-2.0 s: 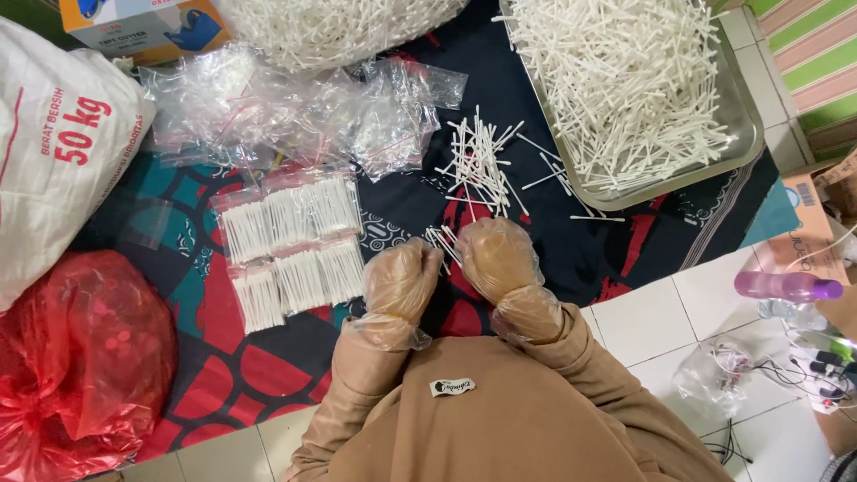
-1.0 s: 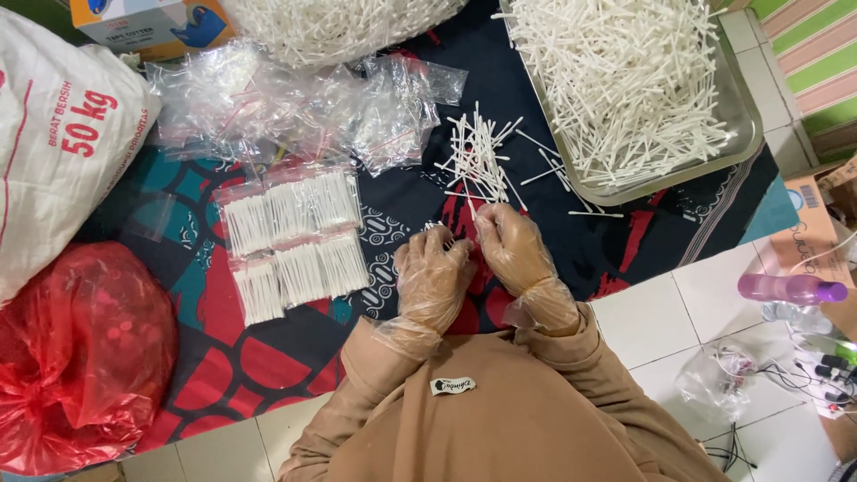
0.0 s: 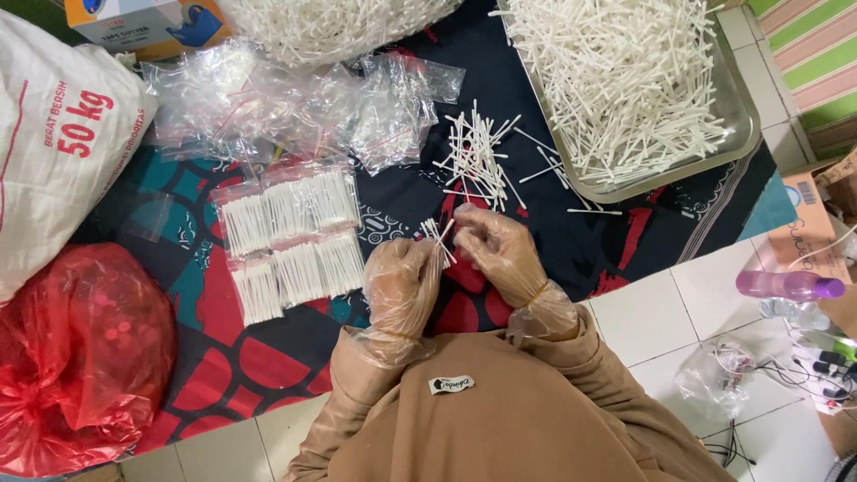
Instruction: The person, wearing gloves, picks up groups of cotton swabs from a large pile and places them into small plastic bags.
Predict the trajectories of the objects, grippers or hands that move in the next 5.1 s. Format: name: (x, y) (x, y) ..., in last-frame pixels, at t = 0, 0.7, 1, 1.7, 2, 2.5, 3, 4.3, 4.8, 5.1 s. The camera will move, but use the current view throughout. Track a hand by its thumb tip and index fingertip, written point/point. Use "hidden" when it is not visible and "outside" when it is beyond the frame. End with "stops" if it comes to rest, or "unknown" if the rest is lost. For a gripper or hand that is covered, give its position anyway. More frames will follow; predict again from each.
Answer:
white cotton swab: hidden hidden (461, 176) (470, 223) (417, 228) hidden hidden hidden hidden hidden
white cotton swab: hidden hidden hidden hidden hidden hidden hidden (460, 188) (454, 220) (458, 221)
left hand: (443, 252)/(436, 259) (427, 248)/(415, 230) (430, 243)/(419, 223) (451, 238)/(459, 232) (421, 231)/(431, 242) (428, 242)/(431, 246) (427, 252)/(413, 235) (456, 198)/(453, 191) (419, 209)/(422, 211) (412, 235)/(410, 238)
right hand: (462, 235)/(457, 216) (455, 200)/(462, 197) (469, 181)/(466, 186) (464, 219)/(464, 220) (446, 237)/(447, 236) (455, 233)/(452, 224) (452, 241)/(444, 233) (460, 205)/(460, 206) (461, 225)/(454, 219) (464, 226)/(470, 222)

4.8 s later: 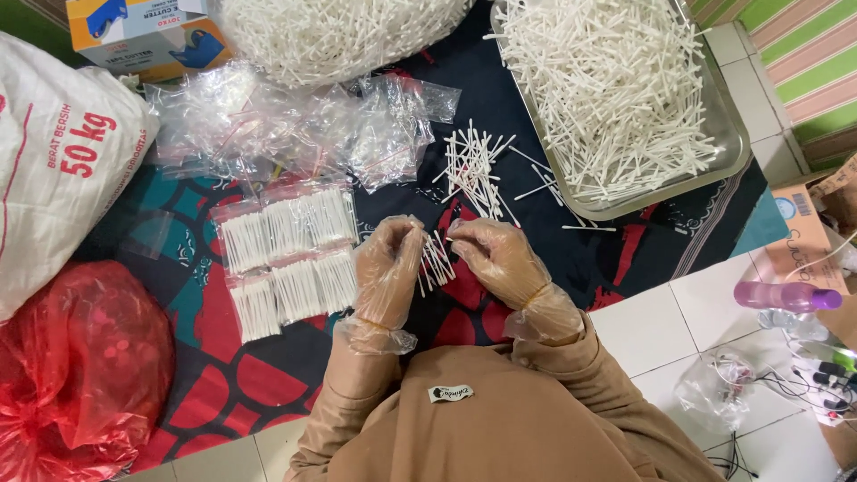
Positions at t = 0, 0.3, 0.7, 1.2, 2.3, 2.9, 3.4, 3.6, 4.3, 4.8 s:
left hand: (416, 230)/(419, 232) (411, 254)/(408, 257) (438, 252)/(427, 230) (445, 263)/(444, 265) (453, 198)/(443, 194) (459, 209)/(457, 210) (424, 246)/(422, 249) (424, 259)/(413, 247) (433, 247)/(426, 236) (420, 264)/(412, 278)
right hand: (458, 244)/(451, 239) (462, 244)/(468, 241) (461, 253)/(458, 252) (450, 250)/(448, 241) (469, 204)/(479, 204) (468, 226)/(464, 228) (463, 240)/(461, 234) (468, 222)/(469, 210) (443, 247)/(444, 243) (462, 251)/(463, 247)

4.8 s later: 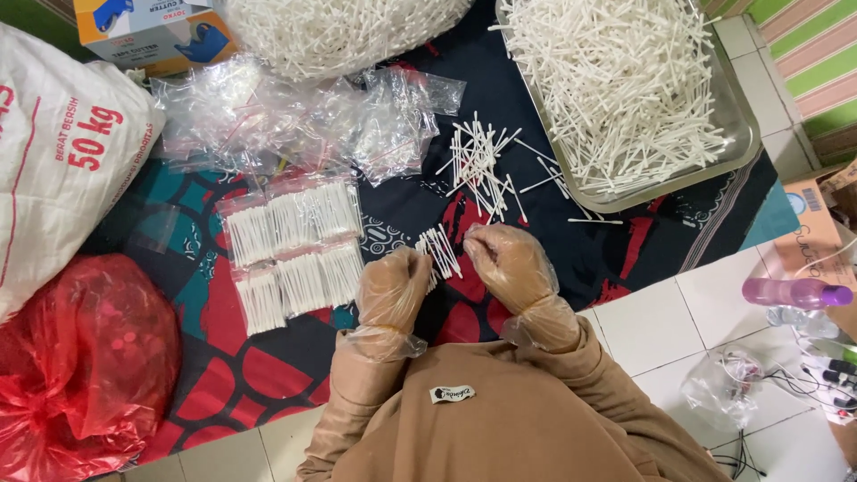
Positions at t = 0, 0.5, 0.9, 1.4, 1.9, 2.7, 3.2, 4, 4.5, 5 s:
left hand: (424, 259)/(416, 273) (460, 218)/(448, 223) (466, 203)/(455, 198) (473, 204)/(474, 177) (486, 248)/(487, 233) (425, 259)/(409, 257) (433, 276)/(414, 265) (441, 281)/(423, 246) (447, 276)/(426, 230) (466, 229)/(461, 195)
right hand: (467, 246)/(467, 242) (481, 194)/(486, 186) (473, 196)/(486, 196) (491, 216)/(492, 215) (488, 234)/(480, 233) (462, 188)/(469, 188) (452, 226)/(452, 221) (438, 279)/(440, 242) (476, 241)/(475, 232) (481, 212)/(495, 211)

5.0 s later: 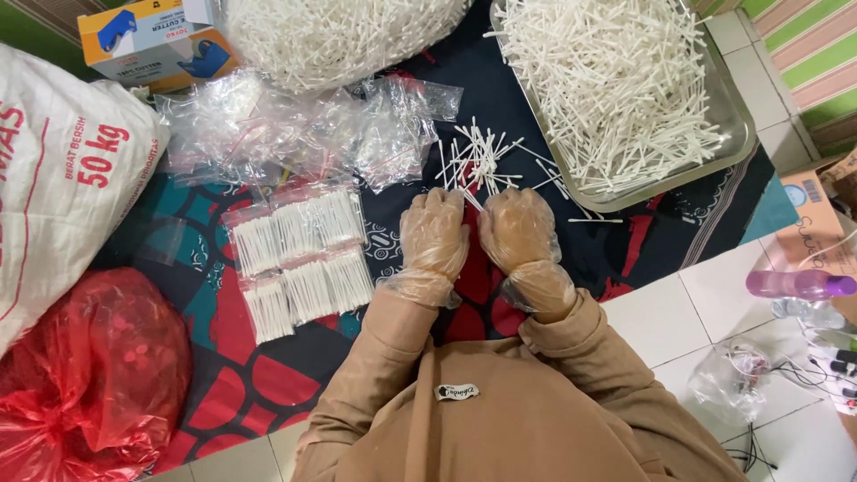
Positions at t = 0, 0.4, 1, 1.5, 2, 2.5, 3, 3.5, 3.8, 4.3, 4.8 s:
white cotton swab: (471, 199) (471, 210) (471, 215) (420, 233) hidden hidden hidden hidden hidden hidden hidden
white cotton swab: hidden hidden hidden hidden (464, 206) (483, 217) (444, 257) hidden hidden hidden hidden
left hand: (465, 233)/(458, 199) (464, 233)/(456, 201) (473, 216)/(473, 209) (431, 238)/(429, 244) (436, 257)/(421, 237) (437, 250)/(428, 235) (440, 265)/(436, 268) (434, 271)/(417, 267) (431, 270)/(416, 261) (432, 259)/(435, 258) (425, 264)/(420, 255)
right hand: (479, 216)/(493, 215) (483, 224)/(494, 224) (488, 228)/(485, 230) (464, 237)/(467, 228) (476, 223)/(486, 224) (503, 224)/(499, 230) (460, 254)/(452, 250) (471, 245)/(469, 239) (477, 227)/(486, 229) (440, 266)/(440, 266) (454, 258)/(454, 254)

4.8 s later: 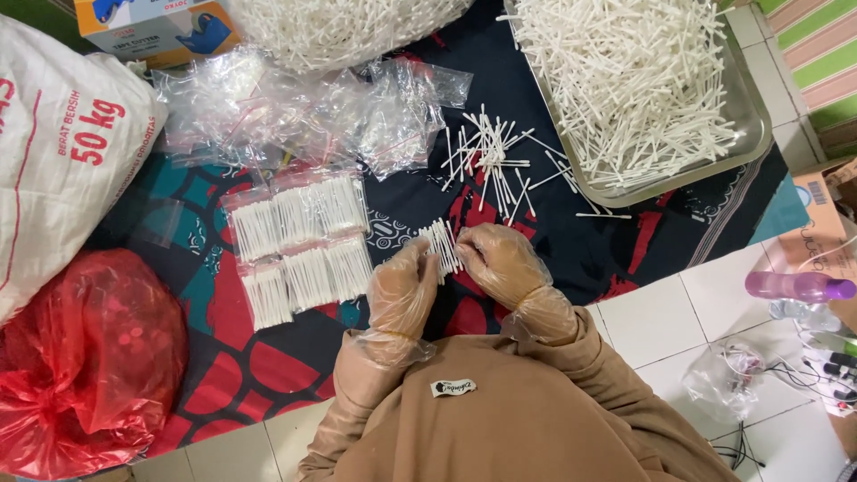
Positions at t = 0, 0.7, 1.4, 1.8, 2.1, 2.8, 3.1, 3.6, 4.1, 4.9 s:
small clear plastic bag: hidden hidden (406, 141) (399, 144) (407, 146) (462, 248) (463, 260) (466, 260) (468, 250) (460, 268)
left hand: (432, 255)/(426, 246) (433, 214)/(419, 197) (431, 178)/(414, 150) (430, 183)/(410, 150) (425, 178)/(411, 147) (455, 251)/(451, 240) (442, 268)/(452, 256) (456, 277)/(467, 264) (442, 278)/(455, 260) (475, 279)/(465, 255)
right hand: (460, 250)/(461, 246) (458, 226)/(455, 218) (423, 161)/(411, 131) (417, 162)/(410, 148) (428, 154)/(419, 143) (485, 233)/(490, 222) (485, 261)/(493, 252) (486, 258)/(489, 247) (488, 249)/(491, 234) (466, 257)/(465, 238)

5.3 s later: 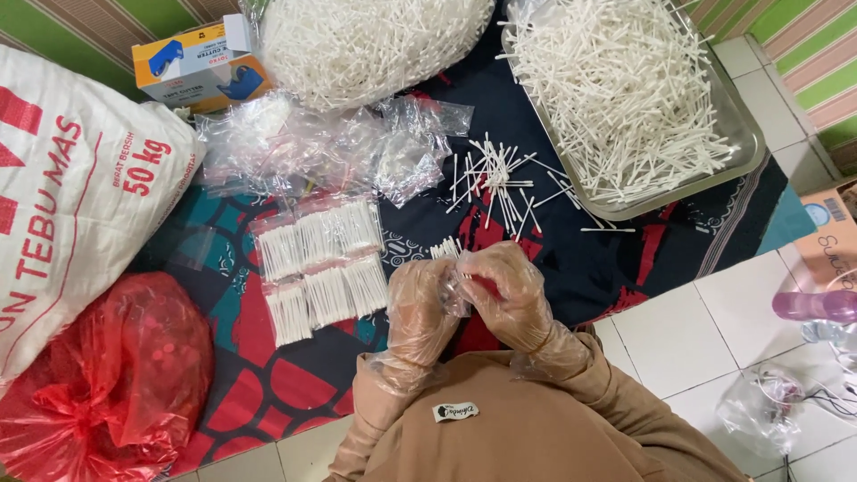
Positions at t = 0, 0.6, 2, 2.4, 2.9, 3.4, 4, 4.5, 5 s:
small clear plastic bag: (455, 288) (452, 284) (446, 312) (430, 301) (432, 299) (444, 299) (440, 291) (439, 292) (449, 292)
left hand: (470, 282)/(448, 257) (474, 283)/(451, 254) (471, 334)/(462, 291) (451, 308)/(433, 276) (455, 308)/(434, 272) (463, 310)/(435, 261) (453, 303)/(429, 259) (451, 305)/(432, 261) (461, 304)/(442, 265)
right hand: (460, 280)/(459, 264) (463, 283)/(462, 275) (439, 340)/(436, 317) (473, 259)/(472, 255) (480, 252)/(480, 246) (480, 262)/(483, 254) (467, 262)/(467, 251) (464, 259)/(467, 252) (474, 264)/(484, 257)

